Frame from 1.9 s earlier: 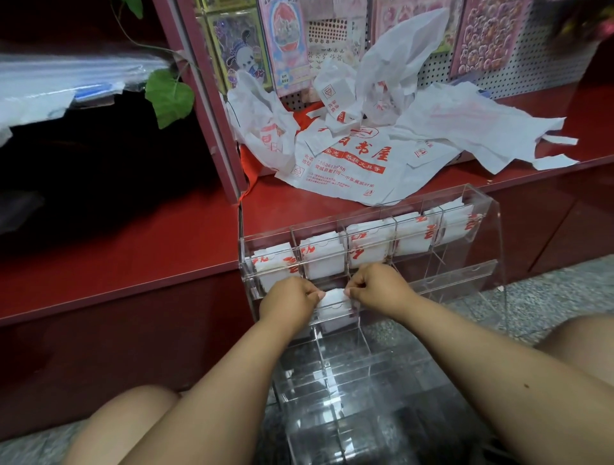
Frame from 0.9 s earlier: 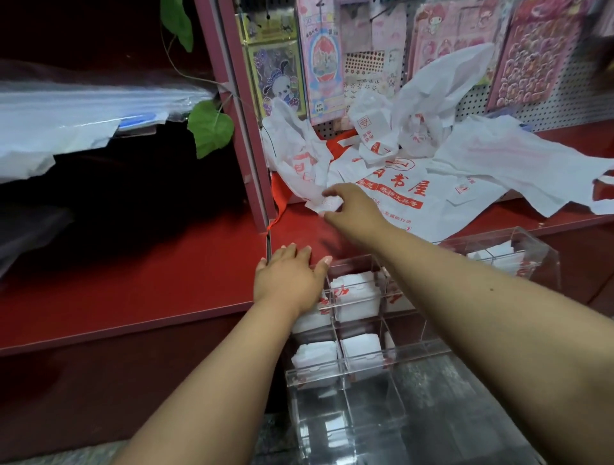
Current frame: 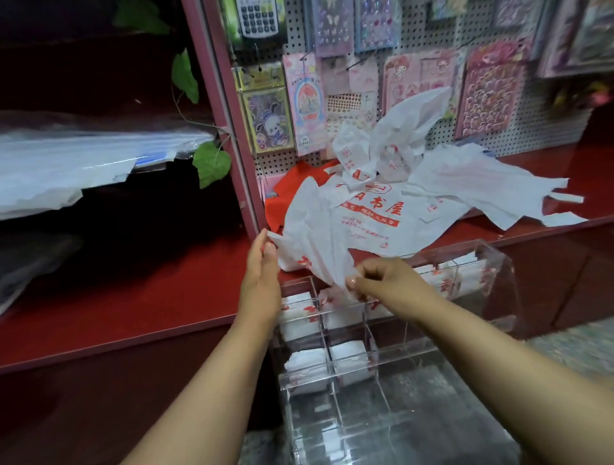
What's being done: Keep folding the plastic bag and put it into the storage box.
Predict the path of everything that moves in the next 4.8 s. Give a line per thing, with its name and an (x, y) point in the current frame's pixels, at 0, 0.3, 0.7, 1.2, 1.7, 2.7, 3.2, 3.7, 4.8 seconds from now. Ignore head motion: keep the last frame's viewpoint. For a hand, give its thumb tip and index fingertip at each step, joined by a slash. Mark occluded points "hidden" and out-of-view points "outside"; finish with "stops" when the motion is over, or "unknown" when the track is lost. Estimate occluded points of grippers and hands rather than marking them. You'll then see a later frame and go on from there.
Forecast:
white plastic bag with red print: (315, 235) (310, 260) (326, 250) (336, 241) (323, 267) (284, 259) (311, 252) (299, 280) (276, 255)
left hand: (270, 242)/(270, 227) (253, 233)/(282, 242) (262, 236)/(292, 249) (263, 219)/(297, 238) (250, 231)/(292, 257) (182, 222)/(170, 239) (226, 219)/(216, 239) (209, 235)/(218, 257) (192, 245)/(209, 256)
right hand: (346, 281)/(356, 295) (350, 323)/(367, 335) (339, 264)/(337, 235) (366, 227)/(364, 233) (351, 236)/(326, 266) (431, 194)/(444, 190) (339, 285)/(330, 254) (379, 255)/(366, 250) (344, 287)/(347, 252)

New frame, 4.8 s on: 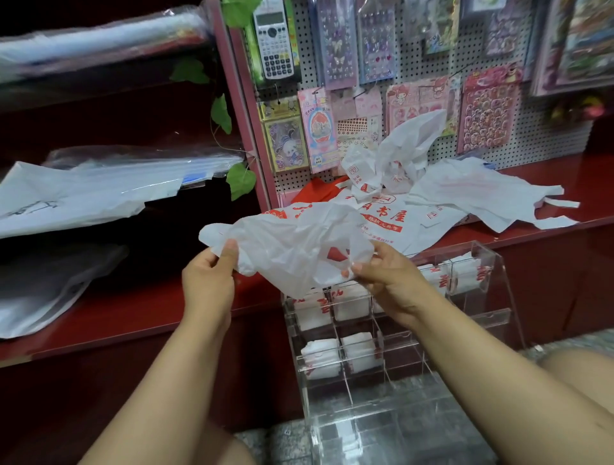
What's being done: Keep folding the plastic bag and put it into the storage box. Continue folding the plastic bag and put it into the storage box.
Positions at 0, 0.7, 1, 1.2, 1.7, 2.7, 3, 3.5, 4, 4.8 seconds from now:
white plastic bag with red print: (293, 244) (272, 243) (269, 248) (269, 242) (289, 263) (323, 294) (319, 294) (329, 286) (323, 289) (316, 290)
left hand: (229, 240)/(242, 249) (161, 215)/(179, 232) (156, 213)/(173, 235) (160, 202)/(160, 232) (188, 213)/(191, 237) (243, 279)/(248, 283) (239, 267)/(240, 272) (262, 280)/(260, 266) (254, 283)/(230, 260) (253, 301)/(255, 287)
right hand: (346, 271)/(349, 245) (387, 206)/(385, 204) (412, 193)/(401, 205) (424, 180)/(410, 200) (357, 215)/(354, 213) (383, 263)/(380, 252) (389, 253)/(387, 244) (402, 234)/(403, 240) (383, 282)/(383, 257) (379, 274)/(374, 257)

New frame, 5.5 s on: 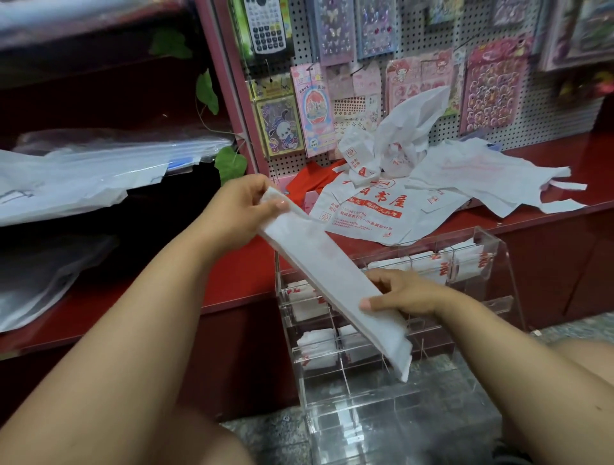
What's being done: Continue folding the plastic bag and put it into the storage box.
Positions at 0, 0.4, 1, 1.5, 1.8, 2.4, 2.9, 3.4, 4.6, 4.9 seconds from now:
white plastic bag with red print: (334, 276) (363, 273) (348, 265) (354, 261) (360, 272) (376, 276) (371, 277) (372, 272) (353, 277) (347, 279)
left hand: (285, 201)/(281, 206) (343, 185)/(322, 190) (330, 223)/(336, 221) (341, 258)/(348, 265) (346, 242)/(345, 257) (347, 224)/(365, 230) (355, 253)/(359, 223) (366, 290)/(366, 291) (343, 300)/(331, 292) (344, 287)/(332, 303)
right hand: (357, 309)/(349, 293) (342, 288)/(344, 276) (349, 267)/(347, 268) (363, 244)/(362, 257) (370, 230)/(367, 249) (370, 248)/(367, 247) (364, 249)/(363, 246) (365, 246)/(376, 249) (349, 291)/(346, 266) (347, 296)/(347, 251)

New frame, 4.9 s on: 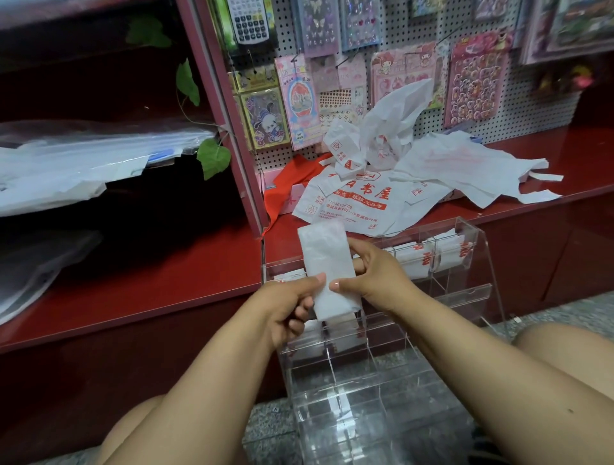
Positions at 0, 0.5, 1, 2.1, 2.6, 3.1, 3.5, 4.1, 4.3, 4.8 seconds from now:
white plastic bag with red print: (329, 268) (323, 252) (327, 251) (333, 283) (337, 298) (342, 323) stops
white plastic bag with red lettering: (353, 199) (353, 199) (353, 199) (353, 199) (353, 199) (353, 199) (353, 199) (353, 199) (321, 169) (320, 192)
left hand: (327, 277)/(315, 292) (320, 266)/(322, 273) (328, 251)/(320, 278) (317, 253)/(319, 276) (327, 287)/(327, 290) (331, 311)/(335, 313) (334, 279)/(331, 300) (337, 249)/(321, 241) (337, 249)/(321, 241) (292, 230)/(292, 230)
right hand: (330, 286)/(330, 241) (334, 256)/(334, 265) (337, 249)/(340, 261) (329, 255)/(332, 270) (340, 286)/(345, 286) (356, 309)/(353, 310) (349, 289)/(358, 300) (358, 225)/(371, 222) (354, 218)/(364, 232) (328, 262)/(330, 271)

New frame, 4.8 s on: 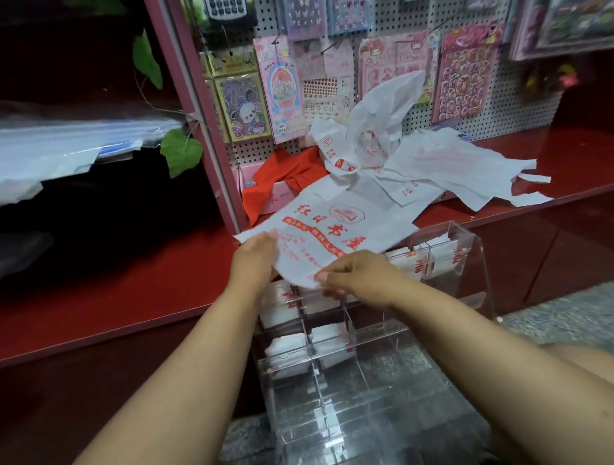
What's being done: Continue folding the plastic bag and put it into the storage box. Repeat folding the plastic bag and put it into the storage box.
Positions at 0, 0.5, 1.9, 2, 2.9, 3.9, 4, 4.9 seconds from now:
white plastic bag with red lettering: (326, 230) (303, 303) (288, 284) (284, 288) (289, 281) (291, 279) (298, 281) (327, 246)
left hand: (274, 237)/(274, 235) (234, 322)/(242, 306) (175, 258)/(192, 271) (170, 256)/(186, 269) (215, 300)/(221, 285) (213, 230)/(208, 230) (235, 214)/(229, 213) (318, 220)/(317, 234)
right hand: (316, 277)/(318, 287) (388, 254)/(395, 253) (369, 226)/(367, 230) (366, 225)/(367, 228) (360, 265)/(354, 244) (364, 302)/(358, 295) (345, 317)/(341, 302) (335, 256)/(337, 266)

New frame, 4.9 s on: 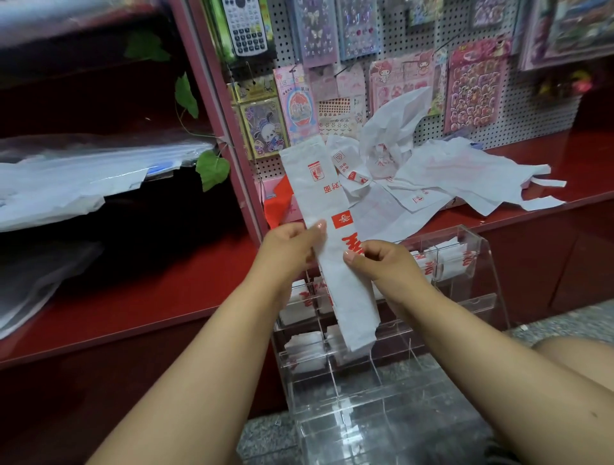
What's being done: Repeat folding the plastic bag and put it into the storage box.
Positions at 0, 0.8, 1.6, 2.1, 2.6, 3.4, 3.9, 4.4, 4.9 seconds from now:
white plastic bag with red lettering: (335, 244) (352, 281) (345, 277) (325, 262) (322, 256) (318, 272) (324, 255) (319, 261) (329, 273)
left hand: (327, 223)/(328, 236) (304, 217)/(342, 236) (337, 276)/(337, 238) (322, 273)/(325, 282) (321, 277)/(322, 283) (315, 270)/(306, 281) (316, 265)/(320, 273) (320, 270)/(317, 293) (323, 263)/(311, 254)
right hand: (344, 254)/(345, 264) (355, 234)/(355, 245) (346, 248)/(353, 255) (343, 248)/(358, 242) (344, 245)/(317, 265) (327, 288)/(326, 249) (329, 273)/(331, 251) (328, 262)/(336, 274) (337, 260)/(351, 266)

